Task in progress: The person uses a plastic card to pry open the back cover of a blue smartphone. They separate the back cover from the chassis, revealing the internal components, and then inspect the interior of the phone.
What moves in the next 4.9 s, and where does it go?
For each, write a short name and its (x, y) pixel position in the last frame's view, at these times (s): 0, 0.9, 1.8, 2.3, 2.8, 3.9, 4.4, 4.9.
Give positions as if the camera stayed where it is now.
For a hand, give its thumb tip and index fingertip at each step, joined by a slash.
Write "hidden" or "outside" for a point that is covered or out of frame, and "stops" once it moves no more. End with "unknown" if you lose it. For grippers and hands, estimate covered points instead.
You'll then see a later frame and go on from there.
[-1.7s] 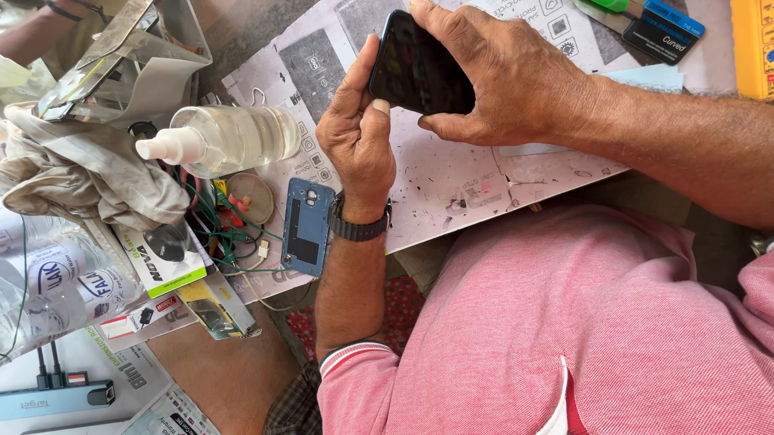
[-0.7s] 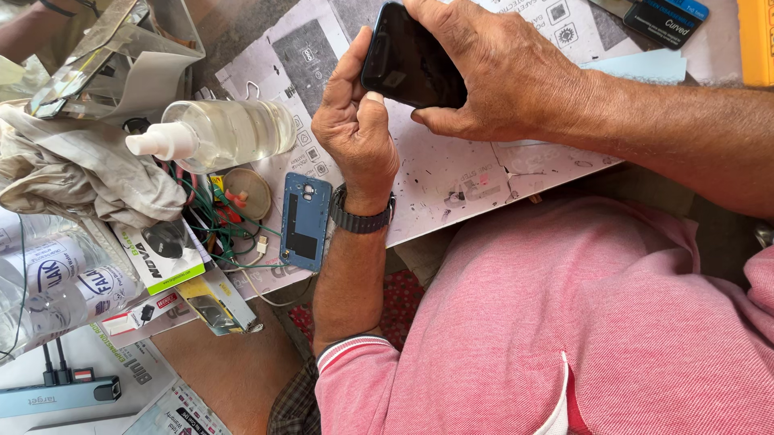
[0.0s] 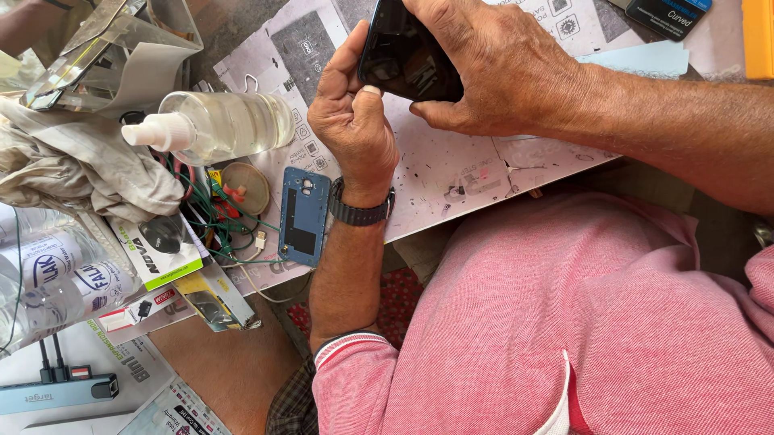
blue smartphone with black screen: (420, 54) (429, 53) (439, 58) (437, 57) (429, 46) (430, 47) (433, 57) (433, 59)
left hand: (375, 82)/(359, 37) (370, 90)/(362, 31) (380, 97)/(369, 42) (377, 95)/(367, 43) (391, 85)/(363, 25) (397, 86)/(366, 25) (393, 85)/(388, 42) (396, 90)/(392, 53)
right hand: (426, 102)/outside (432, 105)/outside (449, 98)/(413, 2) (448, 102)/outside (423, 109)/outside (430, 109)/outside (427, 96)/(427, 10) (430, 91)/(426, 21)

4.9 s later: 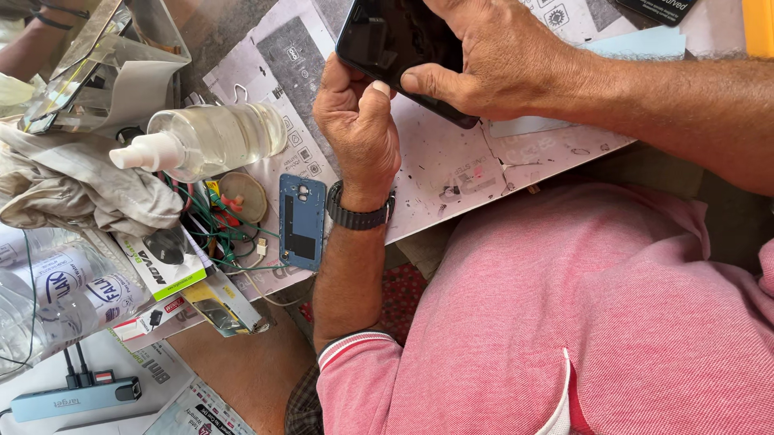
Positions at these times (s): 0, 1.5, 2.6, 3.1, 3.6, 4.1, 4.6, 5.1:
blue smartphone with black screen: (415, 50) (417, 51) (426, 46) (425, 46) (424, 45) (428, 38) (442, 28) (428, 24)
left hand: (380, 86)/(371, 48) (393, 92)/(387, 45) (422, 98)/(415, 68) (421, 109)/(408, 64) (417, 115)/(391, 54) (432, 107)/(422, 68) (442, 108)/(428, 48) (437, 113)/(425, 60)
right hand: (414, 85)/(403, 10) (404, 86)/(416, 21) (400, 72)/(420, 24) (401, 94)/(424, 7) (403, 94)/(426, 13) (397, 74)/(434, 46) (401, 50)/(431, 28) (397, 62)/(427, 11)

